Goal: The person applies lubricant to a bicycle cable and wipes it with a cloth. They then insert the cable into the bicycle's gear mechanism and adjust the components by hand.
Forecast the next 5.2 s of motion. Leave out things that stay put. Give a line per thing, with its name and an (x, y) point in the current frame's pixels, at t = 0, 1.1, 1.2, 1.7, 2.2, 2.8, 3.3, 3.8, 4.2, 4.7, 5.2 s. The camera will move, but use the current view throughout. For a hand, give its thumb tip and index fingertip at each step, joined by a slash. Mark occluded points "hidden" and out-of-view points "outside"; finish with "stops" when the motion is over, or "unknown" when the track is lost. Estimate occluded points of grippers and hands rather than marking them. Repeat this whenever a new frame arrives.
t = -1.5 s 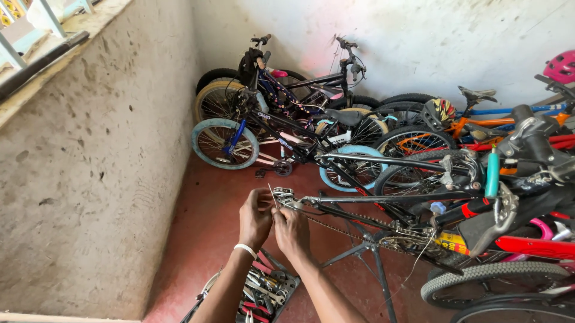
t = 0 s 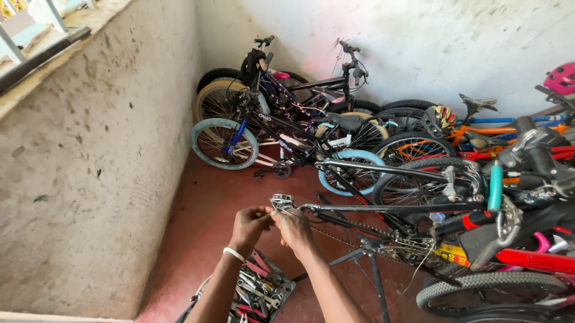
short thin gear cable: (272, 212) (271, 211) (270, 210) (269, 213) (272, 216) (273, 218) (273, 221) (274, 230) (279, 235) (275, 227) (274, 226)
right hand: (272, 212)/(279, 232) (278, 218)/(274, 225) (277, 217)/(274, 224) (277, 216)/(276, 215) (284, 219)/(281, 227) (285, 219)/(282, 220) (269, 228)/(267, 233) (277, 245)/(274, 247) (284, 255)/(285, 262) (276, 249)/(271, 253) (276, 238)/(269, 240)

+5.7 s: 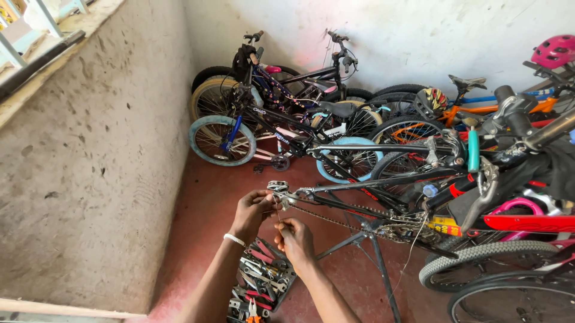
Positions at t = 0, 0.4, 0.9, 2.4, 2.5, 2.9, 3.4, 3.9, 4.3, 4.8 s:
short thin gear cable: (278, 212) (278, 209) (277, 210) (279, 206) (278, 206) (272, 203) (271, 199) stops
right hand: (279, 225)/(274, 226) (275, 223)/(270, 225) (276, 231)/(270, 234) (291, 203)/(289, 202) (288, 206)/(287, 205) (276, 206)/(272, 204) (263, 202)/(268, 197) (276, 193)/(274, 199) (279, 193)/(275, 200) (274, 203)/(274, 205)

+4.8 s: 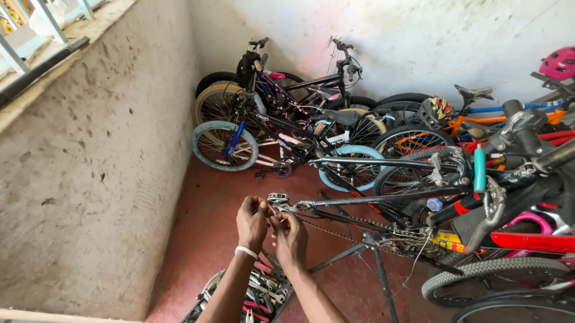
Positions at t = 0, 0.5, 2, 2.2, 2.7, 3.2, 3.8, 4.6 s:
left hand: (262, 203)/(265, 205) (272, 214)/(267, 211) (273, 219)/(274, 213) (273, 218)/(274, 212) (267, 218)/(269, 213) (261, 222)/(270, 212) (261, 223)/(266, 212) (345, 240)/(345, 247)
right hand: (272, 217)/(272, 220) (276, 219)/(267, 221) (285, 219)/(275, 222) (281, 223)/(275, 224) (281, 230)/(274, 229) (270, 220)/(269, 224) (271, 218)/(267, 218) (379, 246)/(353, 248)

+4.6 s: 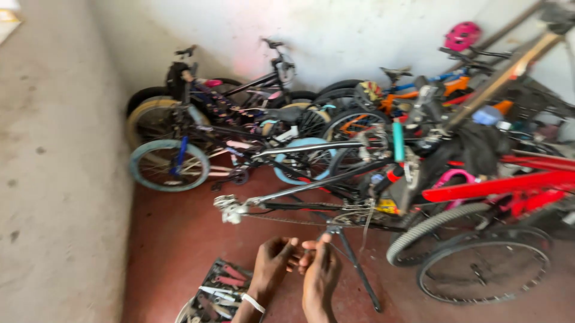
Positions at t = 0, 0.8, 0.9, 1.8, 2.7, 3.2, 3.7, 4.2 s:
black cloth: (463, 151) (463, 151) (463, 151) (432, 228) (392, 244) (363, 269) (357, 257) (351, 265)
metal cable cutters: (410, 184) (410, 184) (410, 184) (410, 184) (410, 184) (408, 176) (465, 162) (456, 254)
left hand: (297, 239)/(299, 245) (412, 254)/(413, 264) (421, 248)/(422, 259) (456, 229)/(458, 221) (399, 217)/(411, 227) (367, 255)/(373, 245) (366, 249)/(373, 231) (368, 243)/(372, 235)
right hand: (327, 237)/(305, 245) (495, 158)/(500, 159) (485, 152)/(523, 151) (476, 217)/(473, 208) (429, 226)/(419, 229) (407, 187)/(420, 175) (467, 185)/(472, 179) (462, 254)/(463, 231)

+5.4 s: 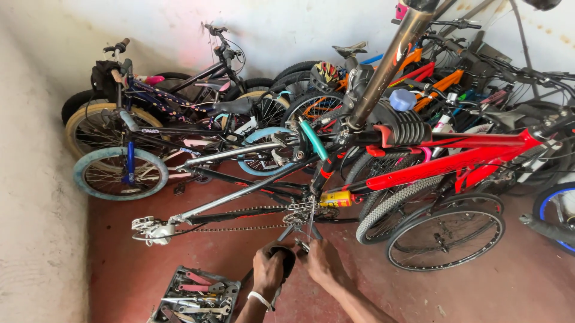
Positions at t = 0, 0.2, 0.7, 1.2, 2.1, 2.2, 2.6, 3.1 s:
black cloth: (281, 265) (278, 269) (288, 292) (310, 258) (296, 235) (296, 234) (293, 235) (283, 283)
metal cable cutters: (304, 247) (307, 263) (303, 292) (336, 274) (314, 236) (313, 236) (311, 236) (323, 299)
long thin gear cable: (295, 236) (290, 235) (295, 256) (317, 222) (309, 222) (308, 221) (308, 221) hidden
left hand: (282, 255)/(294, 246) (272, 268)/(281, 252) (286, 291)/(296, 276) (310, 236)/(310, 230) (297, 238)/(305, 232) (296, 238)/(304, 234) (296, 237)/(302, 236) (286, 277)/(286, 279)
right hand: (314, 256)/(311, 256) (301, 266)/(304, 273) (297, 299)/(289, 293) (328, 273)/(324, 270) (312, 244)/(314, 242) (311, 244)/(311, 240) (317, 247)/(321, 250) (321, 311)/(323, 305)

